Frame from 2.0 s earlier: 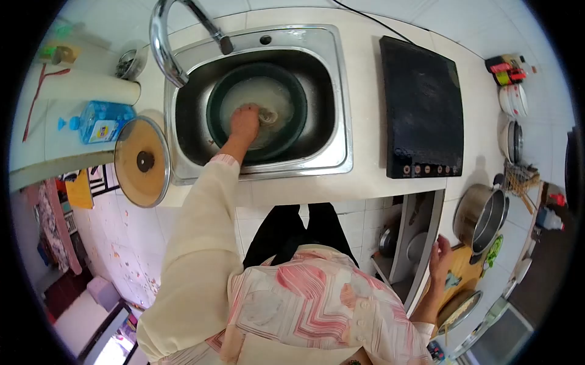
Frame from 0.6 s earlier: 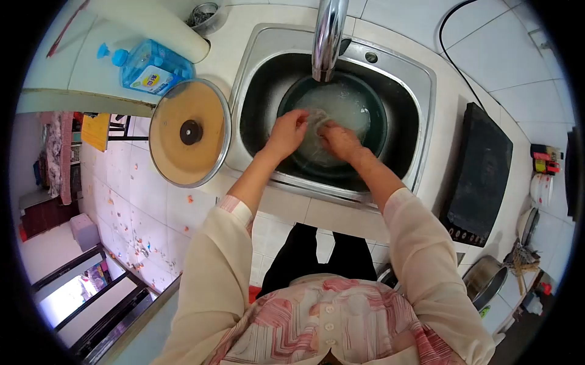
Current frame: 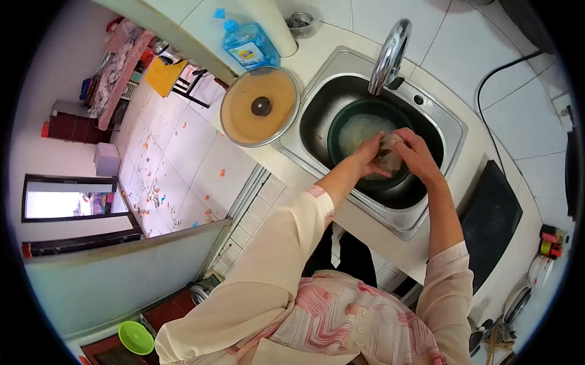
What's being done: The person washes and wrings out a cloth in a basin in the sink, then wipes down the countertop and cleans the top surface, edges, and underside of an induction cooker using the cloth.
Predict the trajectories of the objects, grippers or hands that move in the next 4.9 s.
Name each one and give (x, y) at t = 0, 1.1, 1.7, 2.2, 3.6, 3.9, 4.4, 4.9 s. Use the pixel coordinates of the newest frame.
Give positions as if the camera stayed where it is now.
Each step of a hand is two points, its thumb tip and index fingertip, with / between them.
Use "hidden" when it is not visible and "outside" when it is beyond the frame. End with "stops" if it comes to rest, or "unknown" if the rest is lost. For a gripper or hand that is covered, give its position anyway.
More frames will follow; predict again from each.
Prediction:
beige cleaning cloth: (388, 155) (412, 131) (402, 133) (392, 133) (378, 138) (406, 148) (438, 176) (421, 186)
left hand: (384, 130)/(389, 140) (397, 137)/(407, 118) (397, 154)/(396, 145) (383, 129)/(385, 122) (387, 115)/(394, 118) (406, 139)/(410, 125) (395, 137)/(415, 123) (442, 225)/(455, 223)
right hand: (395, 143)/(392, 140) (425, 117)/(428, 111) (403, 131)/(406, 118) (389, 135)/(392, 130) (386, 151)/(395, 140) (426, 142)/(427, 140) (485, 201)/(485, 200) (424, 219)/(397, 196)

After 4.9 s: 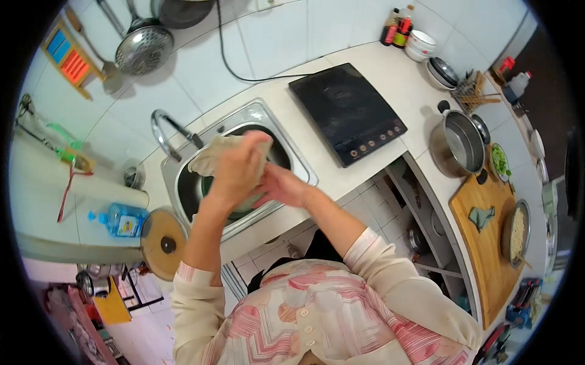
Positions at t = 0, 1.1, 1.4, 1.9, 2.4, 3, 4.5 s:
beige cleaning cloth: (218, 157) (370, 121) (362, 101) (324, 104) (356, 87) (319, 101) (339, 61)
left hand: (255, 148)/(261, 137) (327, 125)/(310, 118) (325, 124)/(308, 115) (323, 127)/(314, 120) (319, 113)/(305, 114) (322, 115)/(298, 109) (311, 111)/(303, 115)
right hand: (259, 161)/(245, 177) (361, 97)/(371, 85) (345, 93)/(348, 80) (305, 105)/(295, 98) (369, 68)/(367, 64) (304, 81)/(293, 72) (338, 69)/(333, 64)

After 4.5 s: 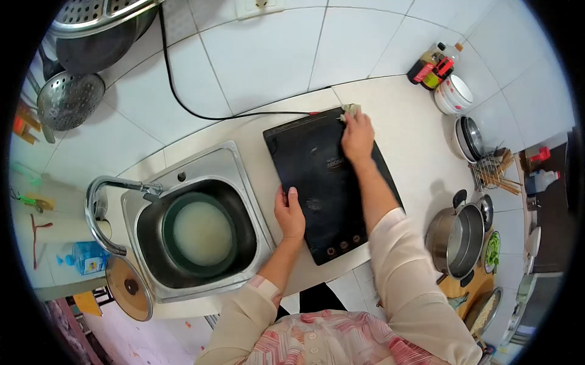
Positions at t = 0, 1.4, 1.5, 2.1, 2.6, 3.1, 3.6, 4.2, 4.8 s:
beige cleaning cloth: (350, 113) (376, 180) (392, 181) (403, 197) (331, 244) (359, 245) (351, 105) (398, 208) (310, 272)
black induction cooker: (331, 181) (345, 192) (346, 193) (344, 194) (355, 205) (339, 189) (334, 183) (338, 190) (338, 202)
left hand: (292, 189)/(282, 184) (287, 182)/(299, 192) (288, 183)/(299, 194) (295, 180)/(300, 189) (294, 180)/(299, 188) (284, 185)/(264, 181) (292, 178)/(293, 186) (290, 179)/(293, 190) (291, 181)/(291, 192)
right hand: (345, 125)/(341, 115) (375, 204)/(372, 187) (386, 199)/(388, 185) (399, 214)/(400, 199) (326, 263)/(324, 260) (373, 255)/(373, 242) (355, 103)/(357, 108) (399, 215)/(400, 216) (321, 261)/(318, 266)

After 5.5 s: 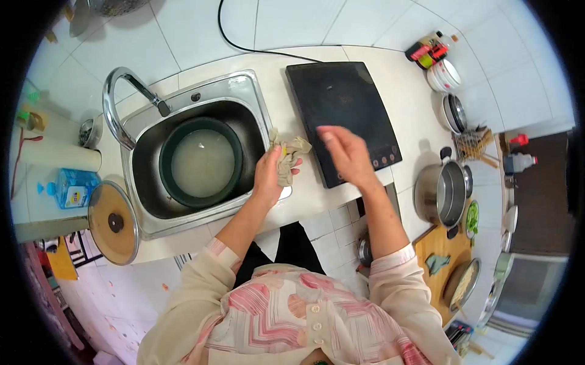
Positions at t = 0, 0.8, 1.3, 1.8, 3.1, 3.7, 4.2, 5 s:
beige cleaning cloth: (289, 157) (297, 110) (338, 210) (333, 130) (302, 45) (368, 52) (415, 20) hidden
black induction cooker: (345, 119) (349, 113) (347, 123) (355, 117) (342, 113) (358, 107) (412, 83) (371, 126)
left hand: (276, 145)/(291, 144) (307, 115)/(302, 119) (331, 226)/(327, 215) (328, 144)/(332, 122) (307, 85)/(288, 94) (331, 74)/(313, 81) (391, 59)/(379, 56) (353, 80)/(345, 84)
right hand: (326, 137)/(324, 129) (339, 116)/(347, 97) (339, 116)/(345, 99) (345, 118)/(349, 100) (304, 46)/(302, 39) (374, 37)/(370, 38) (419, 17)/(411, 14) (393, 87)/(392, 92)

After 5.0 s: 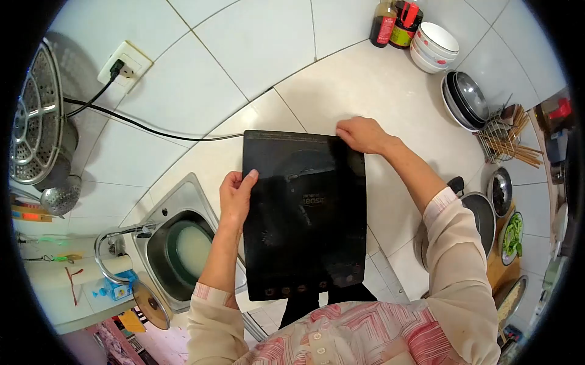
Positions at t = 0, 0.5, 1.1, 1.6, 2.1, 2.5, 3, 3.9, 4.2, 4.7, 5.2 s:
beige cleaning cloth: hidden hidden hidden (368, 285) (338, 284) (281, 312) (241, 276) (299, 287) (307, 253) (303, 239) (340, 240)
black induction cooker: (305, 214) (305, 220) (305, 222) (308, 228) (318, 223) (313, 227) (308, 223) (324, 194) (326, 195) (331, 192) (379, 160)
left hand: (254, 170)/(248, 181) (252, 178)/(249, 189) (242, 190)/(252, 193) (243, 196)/(253, 195) (249, 225)/(259, 215) (248, 251)/(255, 241) (227, 269)/(241, 264) (295, 285)/(298, 281) (299, 237)/(313, 227) (310, 244)/(302, 222) (365, 273)/(332, 230)
right hand: (336, 129)/(342, 133) (328, 135)/(332, 138) (358, 196)/(361, 197) (381, 263)/(381, 253) (332, 286)/(339, 278) (285, 310)/(285, 296) (346, 288)/(332, 287) (356, 253)/(336, 254) (363, 258)/(341, 262) (396, 239)/(393, 236) (400, 169)/(391, 181)

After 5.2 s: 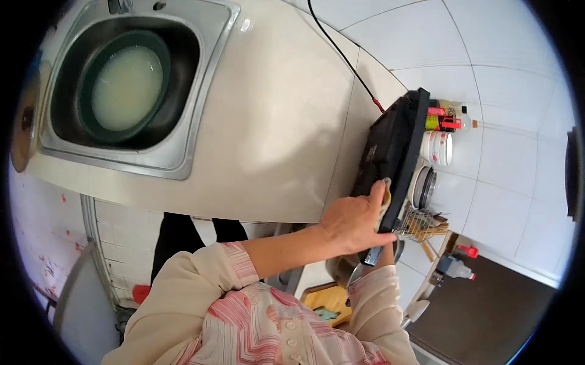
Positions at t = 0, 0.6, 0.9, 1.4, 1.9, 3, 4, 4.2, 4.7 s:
beige cleaning cloth: (384, 201) (384, 202) (377, 200) (340, 157) (301, 118) (336, 133) (232, 205) (180, 224) (112, 170)
black induction cooker: (393, 169) (397, 170) (394, 170) (344, 138) (348, 134) (372, 136) (382, 135) stops
left hand: (390, 237)/(377, 188) (400, 237)/(400, 193) (394, 235)/(392, 191) (311, 179)/(298, 151) (302, 129)/(290, 113) (328, 136)/(338, 133) (217, 200)/(231, 199) (170, 228)/(176, 230) (109, 183)/(117, 180)
right hand: (384, 184)/(364, 185) (385, 195)/(365, 196) (382, 189)/(363, 191) (366, 153)/(378, 162) (374, 145)/(390, 157) (398, 147)/(408, 160) (364, 134)/(383, 126) (282, 152)/(303, 132) (171, 171)/(178, 145)

